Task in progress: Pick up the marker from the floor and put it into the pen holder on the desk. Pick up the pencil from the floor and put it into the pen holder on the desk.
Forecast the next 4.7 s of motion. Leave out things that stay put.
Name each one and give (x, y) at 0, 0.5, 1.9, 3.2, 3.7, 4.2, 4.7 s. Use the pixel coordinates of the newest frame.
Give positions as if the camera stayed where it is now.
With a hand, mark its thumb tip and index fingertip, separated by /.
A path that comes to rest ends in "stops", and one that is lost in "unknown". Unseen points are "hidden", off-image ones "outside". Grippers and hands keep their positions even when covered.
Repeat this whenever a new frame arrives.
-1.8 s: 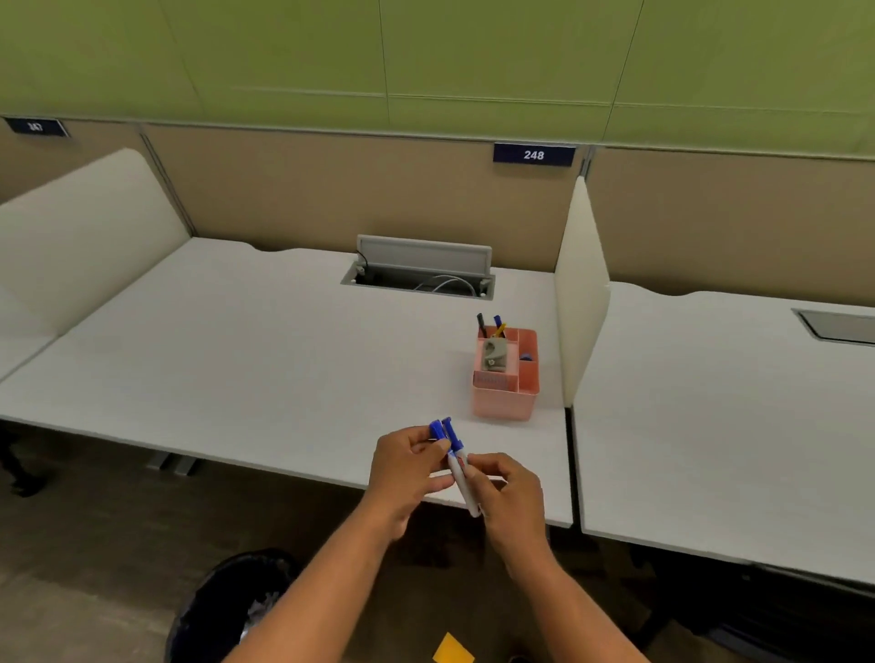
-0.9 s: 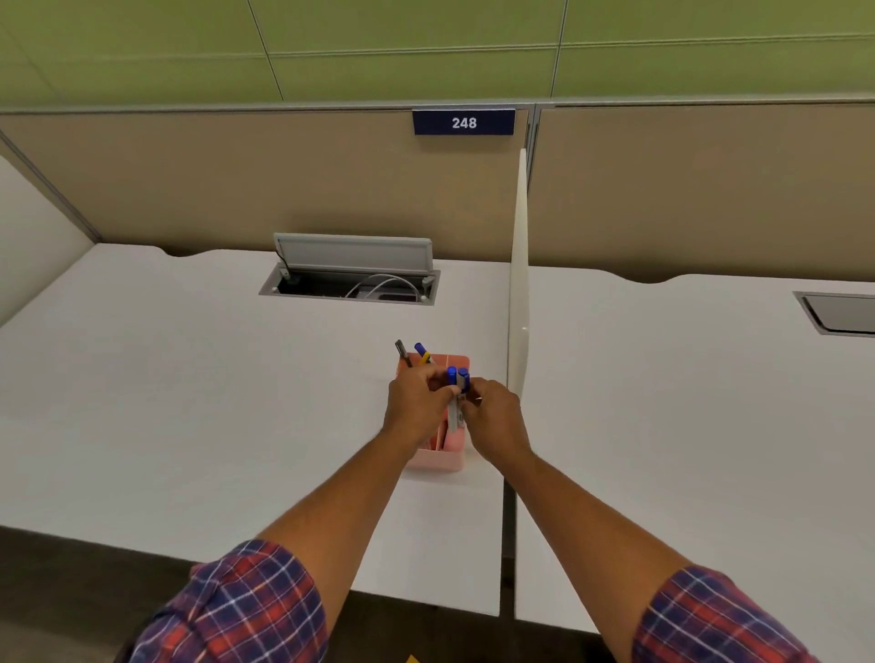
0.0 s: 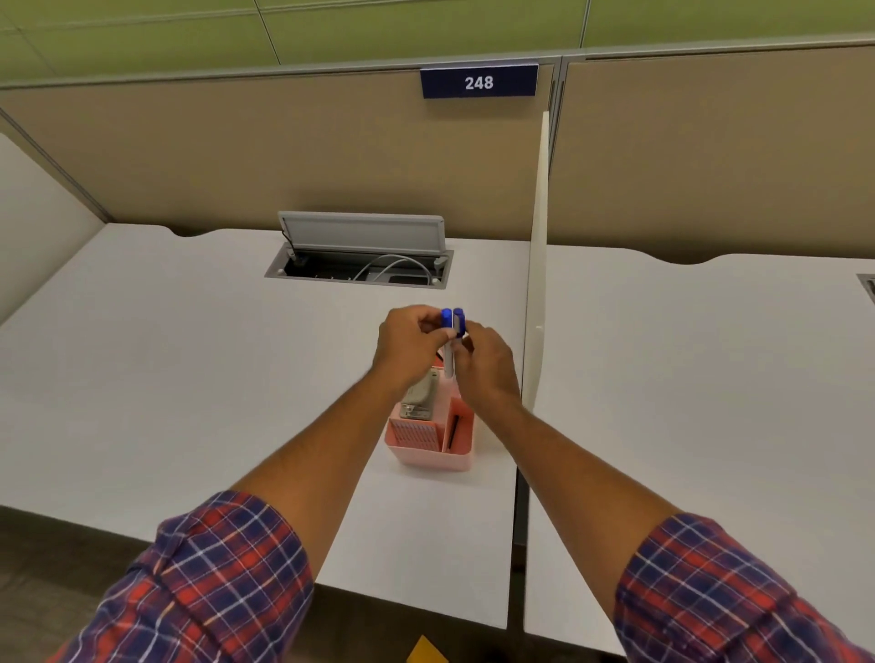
pair of white markers with blue caps: (451, 342) (446, 336) (434, 356) stops
left hand: (452, 334)/(449, 319) (448, 328)/(440, 316) (305, 561)/(314, 539) outside outside outside outside
right hand: (455, 335)/(454, 330) (450, 333)/(449, 330) (376, 600)/(397, 562) outside outside outside outside

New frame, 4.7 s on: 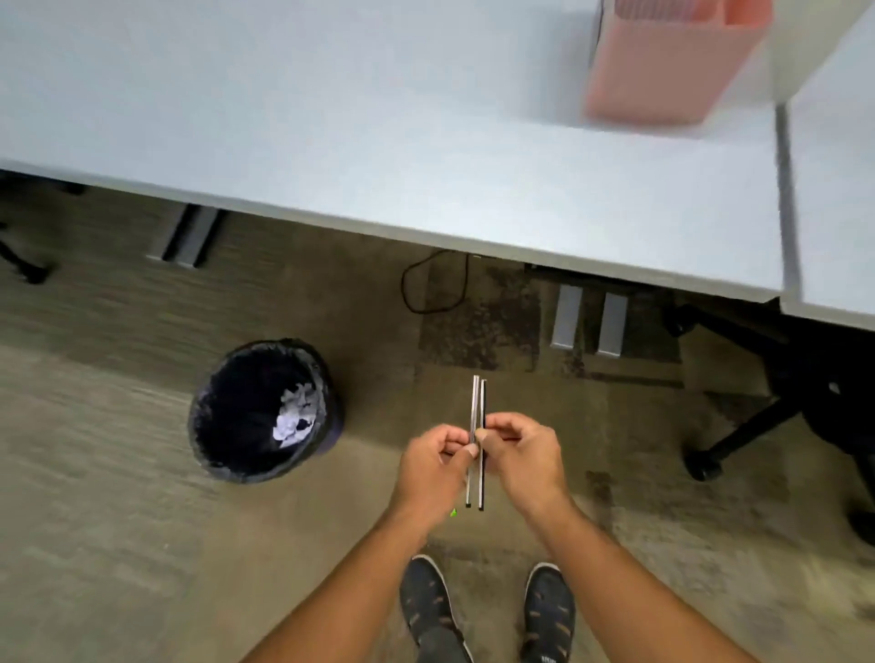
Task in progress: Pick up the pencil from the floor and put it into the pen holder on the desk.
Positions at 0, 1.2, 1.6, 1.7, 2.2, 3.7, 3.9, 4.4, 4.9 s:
silver and black striped pencil: (472, 440) outside outside outside outside outside stops
silver and black striped pencil: (483, 444) outside outside outside outside outside stops
left hand: (473, 448)/(474, 445) (769, 6)/outside outside outside outside (597, 87)/(556, 24) (494, 213)/(462, 147) (387, 413)/(366, 350) (407, 469)/(400, 430)
right hand: (480, 432)/(480, 424) outside outside outside outside (687, 95)/(751, 15) (611, 186)/(678, 97) (529, 409)/(572, 331) (524, 459)/(539, 413)

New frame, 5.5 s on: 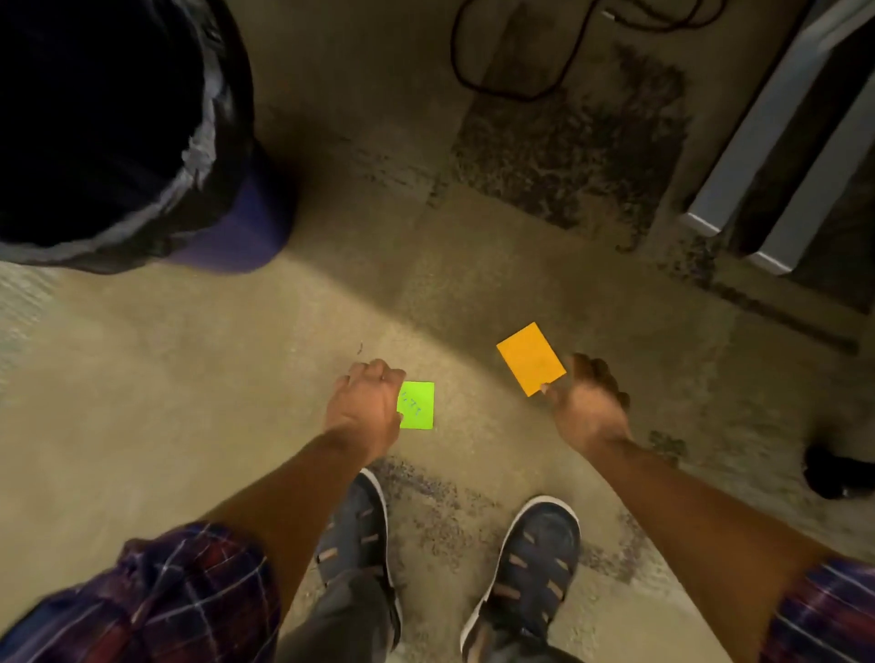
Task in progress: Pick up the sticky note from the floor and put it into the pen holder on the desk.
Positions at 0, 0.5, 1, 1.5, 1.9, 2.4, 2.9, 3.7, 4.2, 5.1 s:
green sticky note: (412, 405) (412, 402) (417, 409) (596, 377) hidden hidden hidden hidden hidden hidden
orange sticky note: (530, 358) (525, 360) (535, 376) (637, 339) hidden hidden hidden hidden hidden hidden
left hand: (399, 413)/(398, 377) (398, 418)/(397, 382) (393, 404)/(408, 399) (475, 335)/(515, 325) unknown
right hand: (547, 391)/(569, 373) (520, 384)/(558, 364) (556, 385)/(563, 382) (658, 332)/(636, 299) unknown

